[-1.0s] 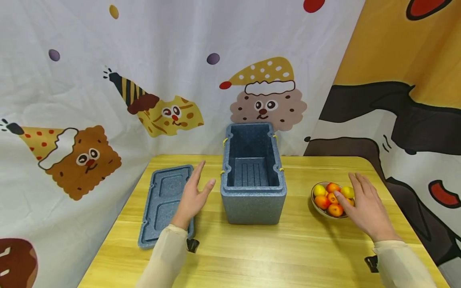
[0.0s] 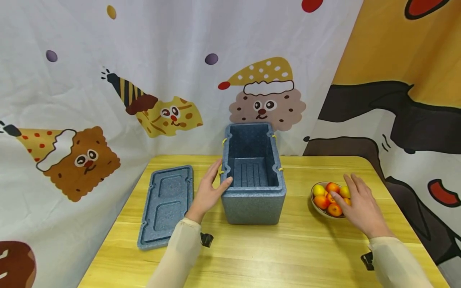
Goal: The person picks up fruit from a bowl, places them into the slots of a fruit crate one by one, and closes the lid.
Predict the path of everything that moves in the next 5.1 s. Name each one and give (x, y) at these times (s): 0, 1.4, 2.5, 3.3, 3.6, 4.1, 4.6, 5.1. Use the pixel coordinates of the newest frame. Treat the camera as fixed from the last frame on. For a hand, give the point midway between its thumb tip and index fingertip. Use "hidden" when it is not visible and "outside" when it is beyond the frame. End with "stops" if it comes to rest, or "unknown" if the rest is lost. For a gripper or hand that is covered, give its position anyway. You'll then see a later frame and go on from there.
yellow lemon: (345, 192) (343, 192) (333, 172) (285, 157) (274, 158) (268, 160) (257, 161) (241, 157)
right hand: (342, 184) (342, 193) (333, 171) (285, 156) (273, 157) (264, 159) (254, 162) (254, 162)

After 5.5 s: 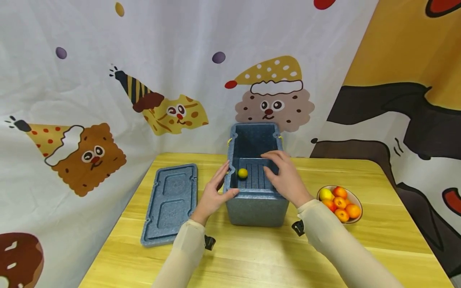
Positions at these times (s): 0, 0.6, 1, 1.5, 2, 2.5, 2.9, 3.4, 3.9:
right hand: (264, 162) (303, 164) (319, 169) (346, 182) (342, 194) (340, 193) (339, 191) stops

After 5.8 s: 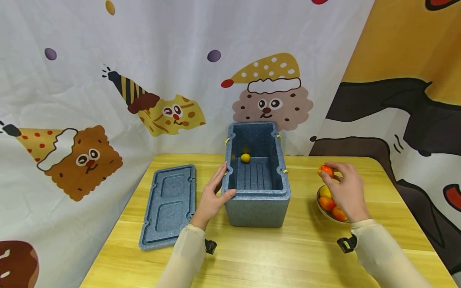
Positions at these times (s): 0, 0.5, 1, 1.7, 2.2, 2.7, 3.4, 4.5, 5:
red-yellow fruit: (326, 171) (304, 160) (281, 159) (267, 158) (263, 160) (261, 164) (244, 167) stops
right hand: (326, 168) (305, 157) (281, 156) (267, 156) (261, 161) (257, 165) (257, 165) (303, 153) (321, 160)

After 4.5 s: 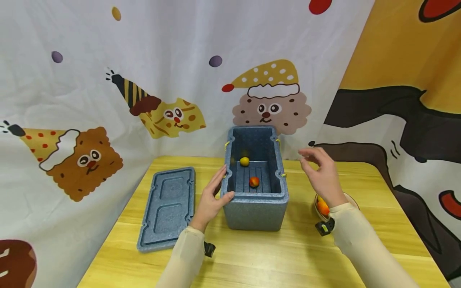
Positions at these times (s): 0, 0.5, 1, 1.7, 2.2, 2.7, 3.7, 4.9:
small orange fruit: (337, 204) (337, 204) (337, 204) (337, 204) (337, 204) (337, 204) (336, 202) (340, 193)
right hand: (301, 156) (319, 164) (335, 179) (343, 199) (344, 203) (343, 206) (340, 205) (344, 193)

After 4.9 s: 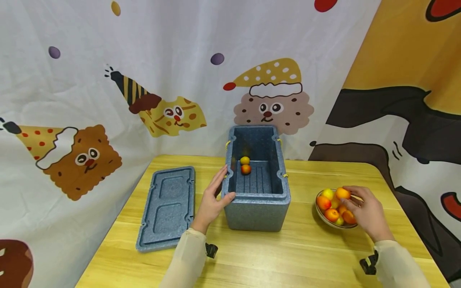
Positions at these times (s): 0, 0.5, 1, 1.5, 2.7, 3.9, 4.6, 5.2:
small orange fruit: (343, 194) (337, 179) (323, 169) (307, 167) (267, 169) (258, 175) hidden hidden
right hand: (346, 195) (342, 179) (326, 169) (310, 167) (265, 171) (258, 180) (280, 170) (307, 174)

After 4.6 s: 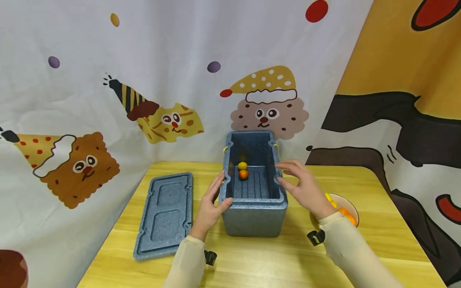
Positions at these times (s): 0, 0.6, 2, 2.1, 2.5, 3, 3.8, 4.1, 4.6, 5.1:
large orange-red fruit: (349, 220) hidden (348, 216) (348, 217) (348, 218) (347, 221) (346, 220) (349, 217) (346, 203) (336, 193)
right hand: (277, 174) (303, 177) (340, 208) (340, 209) (341, 214) (344, 220) (343, 220) (346, 216) (344, 200) (334, 190)

